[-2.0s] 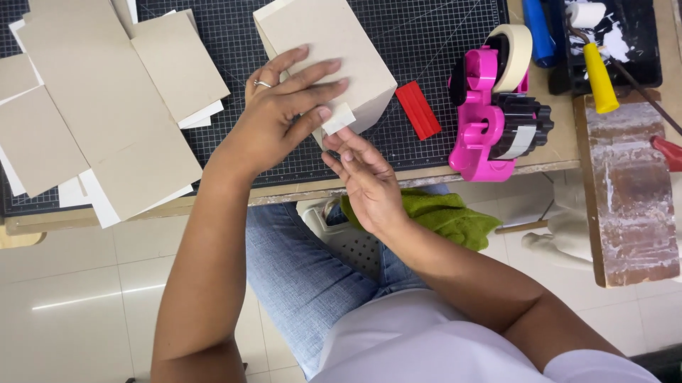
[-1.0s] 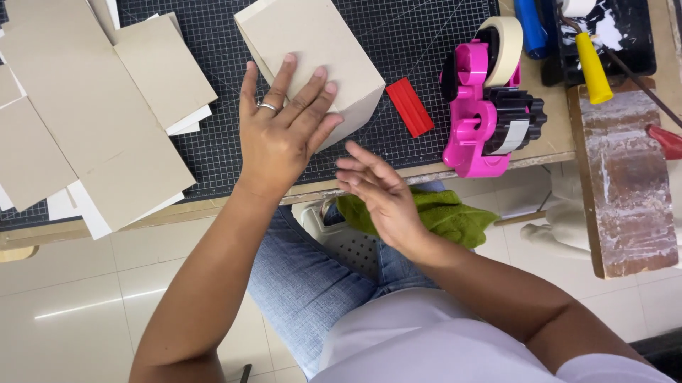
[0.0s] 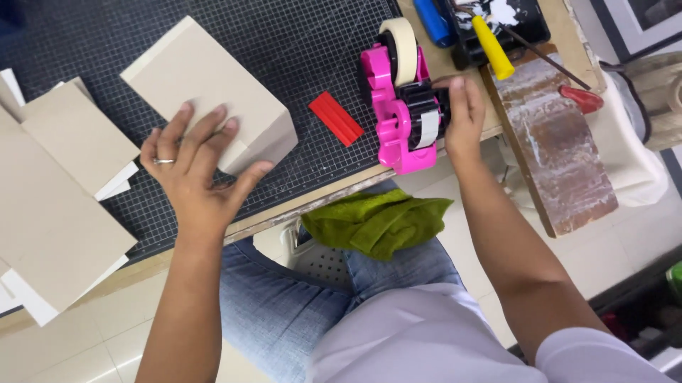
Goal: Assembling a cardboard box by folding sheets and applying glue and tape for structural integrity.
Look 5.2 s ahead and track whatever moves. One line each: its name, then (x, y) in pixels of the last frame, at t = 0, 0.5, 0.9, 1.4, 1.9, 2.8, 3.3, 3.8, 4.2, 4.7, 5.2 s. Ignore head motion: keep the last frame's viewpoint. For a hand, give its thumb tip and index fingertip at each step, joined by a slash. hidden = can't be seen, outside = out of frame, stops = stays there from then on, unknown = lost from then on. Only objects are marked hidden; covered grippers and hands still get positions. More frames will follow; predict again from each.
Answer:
folded cardboard box: (211, 98) (213, 97) (209, 101) (196, 110) (196, 111) (202, 106) (201, 106) (204, 103) (207, 100) (212, 98) (215, 97)
pink tape dispenser: (403, 98) (403, 100) (402, 103) (402, 103) (402, 103) (402, 103) (402, 103) (402, 103) (402, 103) (403, 88) (401, 78)
piece of masking tape: hidden (426, 103) (424, 102) (277, 135) (263, 135) (265, 136) (267, 139) (263, 126) stops
piece of masking tape: hidden (426, 128) (426, 128) (426, 128) (426, 128) (426, 128) (426, 128) (426, 128) (426, 128) (426, 128) (437, 94)
left hand: (272, 160)/(236, 123) (235, 152)/(238, 129) (226, 146)/(238, 128) (194, 131)/(227, 123) (201, 124)/(227, 121) (265, 113)/(223, 132) (266, 120)/(228, 129) (273, 128)/(238, 127) (276, 130)/(241, 129) (280, 122)/(243, 128) (284, 132)/(244, 119)
right hand: (458, 79)/(436, 89) (444, 57)/(452, 83) (428, 95)/(439, 93) (305, 167)/(290, 147) (287, 166)/(272, 144) (286, 162)/(268, 142) (278, 175)/(269, 145) (337, 200)/(335, 175) (387, 190)/(454, 149) (388, 149)/(451, 98) (435, 96)/(445, 88)

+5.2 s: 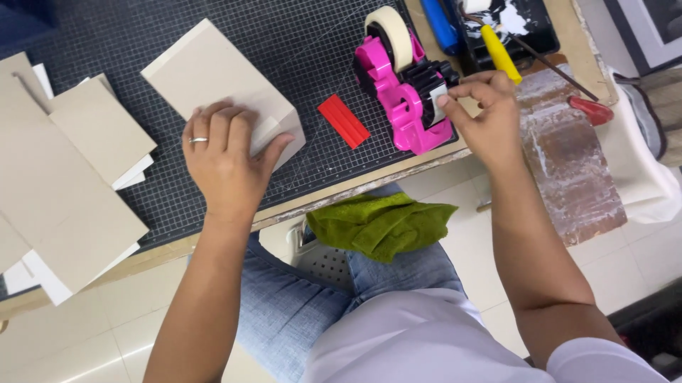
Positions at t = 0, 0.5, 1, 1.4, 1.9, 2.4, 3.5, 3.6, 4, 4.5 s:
red plastic scraper: (343, 121) (343, 121) (343, 121) (343, 121) (343, 121) (343, 121) (343, 121) (340, 118) (340, 117) (305, 97)
piece of masking tape: (439, 99) (321, 123) (284, 116) (286, 114) (289, 112) (291, 113) hidden hidden hidden hidden
left hand: (290, 129)/(253, 116) (261, 115)/(262, 107) (251, 101)/(256, 120) (265, 100)/(260, 114) (275, 102)/(263, 108) (285, 101)/(262, 103) (298, 111)/(271, 108) (296, 114)/(267, 107) (301, 108)/(267, 104) (274, 140)/(242, 98)
right hand: (440, 101)/(450, 94) (355, 141)/(346, 127) (312, 142)/(292, 125) (309, 140)/(289, 127) (310, 138)/(289, 126) (310, 136)/(289, 125) (329, 151)/(328, 121) (338, 136)/(339, 110) (342, 131)/(352, 98) (306, 110)/(306, 69)

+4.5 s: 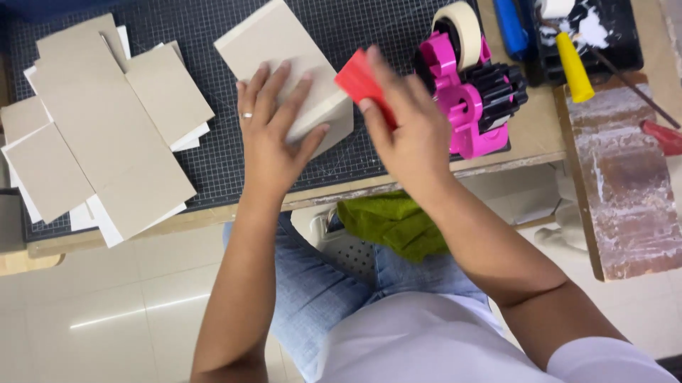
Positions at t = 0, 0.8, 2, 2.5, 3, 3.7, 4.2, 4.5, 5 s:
folded cardboard box: (286, 77) (285, 81) (305, 94) (295, 102) (289, 102) (292, 98) (294, 98) (295, 99) (302, 99)
red plastic scraper: (364, 85) (347, 83) (439, 94) (350, 143) (347, 121) (345, 129) (365, 118) (400, 93) (402, 100)
left hand: (330, 123)/(308, 78) (329, 130)/(240, 72) (326, 150)/(315, 128) (353, 153)/(348, 148) (348, 153)/(344, 150) (345, 158)/(347, 145) (349, 158)/(346, 153) (349, 157)/(347, 153) (354, 160)/(351, 150)
right hand: (367, 98)/(377, 57) (355, 91)/(356, 46) (437, 107)/(448, 63) (360, 156)/(354, 115) (361, 137)/(355, 93) (358, 142)/(352, 102) (375, 134)/(368, 97) (400, 107)/(404, 66) (406, 117)/(407, 77)

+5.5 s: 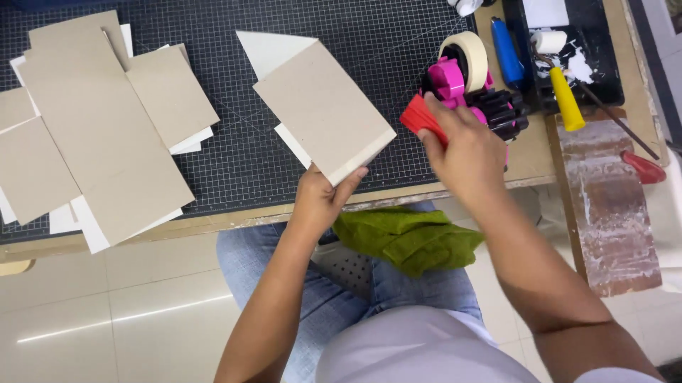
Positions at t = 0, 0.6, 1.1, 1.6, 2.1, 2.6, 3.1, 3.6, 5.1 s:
folded cardboard box: (321, 109) (319, 106) (318, 108) (325, 105) (310, 104) (326, 98) (327, 126) (364, 122) (378, 124)
red plastic scraper: (424, 120) (424, 114) (438, 107) (411, 120) (426, 132) stops
thin glue brush: (615, 117) (615, 117) (615, 117) (615, 117) (615, 117) (615, 117) (615, 117) (615, 117) (659, 74)
left hand: (367, 171)/(365, 162) (366, 168)/(365, 159) (362, 170)/(361, 160) (252, 161)/(292, 161) (275, 115)/(246, 96) (254, 67)/(184, 27) (279, 71)/(234, 20) (324, 84)/(340, 36) (383, 74)/(378, 34)
right hand: (422, 133)/(426, 96) (417, 131)/(422, 90) (435, 121)/(446, 85) (427, 147)/(417, 115) (286, 147)/(318, 42) (393, 147)/(424, 34) (377, 164)/(411, 91) (566, 122)/(629, 96) outside/(664, 77)

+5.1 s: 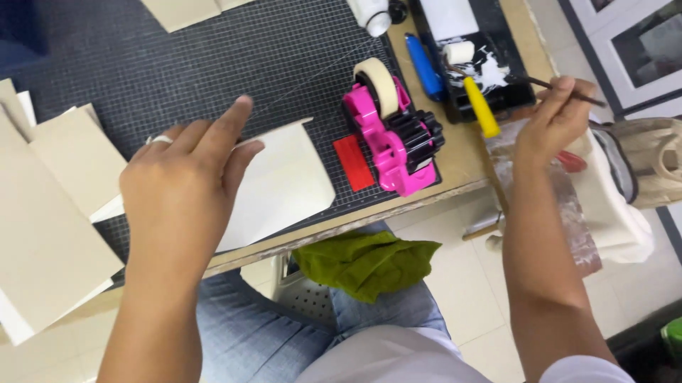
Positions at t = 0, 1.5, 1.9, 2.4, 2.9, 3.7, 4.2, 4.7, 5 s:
folded cardboard box: (272, 183) (258, 186) stops
thin glue brush: (549, 86) (394, 135) (407, 141) (403, 144) (435, 168) (443, 180) (415, 158) (429, 161) (426, 169)
left hand: (258, 139)/(242, 101) (246, 132)/(241, 113) (249, 136)/(243, 114) (245, 135)/(242, 114) stops
right hand: (573, 83)/(556, 86) (409, 131)/(398, 130) (433, 132)/(415, 136) (423, 134)/(407, 139) (462, 151)/(440, 157) (468, 170)/(454, 173) (432, 146)/(412, 154) (456, 143)/(434, 153) (452, 156)/(427, 166)

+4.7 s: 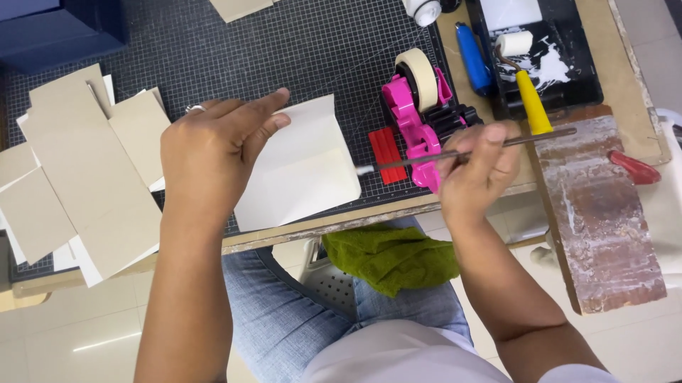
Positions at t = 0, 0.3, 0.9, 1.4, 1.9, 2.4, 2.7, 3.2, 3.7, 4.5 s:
folded cardboard box: (294, 166) (293, 165) (299, 165) (298, 161) (289, 162) (279, 153) (272, 157) (271, 156) (270, 156) (273, 165)
thin glue brush: (465, 151) (460, 160) (610, 140) (586, 102) (579, 117) stops
left hand: (283, 115)/(283, 96) (281, 114)/(282, 94) (284, 119)/(285, 94) (266, 108)/(270, 81) (258, 103)/(266, 90) (254, 106)/(245, 124) (305, 149)/(331, 133) (305, 160)/(333, 144) (291, 201)/(335, 184) (381, 279)/(377, 245)
right hand: (496, 134)/(471, 143) (489, 147)/(461, 156) (658, 137)/(626, 140) (591, 108)/(599, 106) (396, 240)/(404, 131) (342, 217)/(348, 109) (335, 222)/(348, 115) (326, 221)/(342, 120) (326, 220)/(342, 120) (325, 214)/(344, 121)

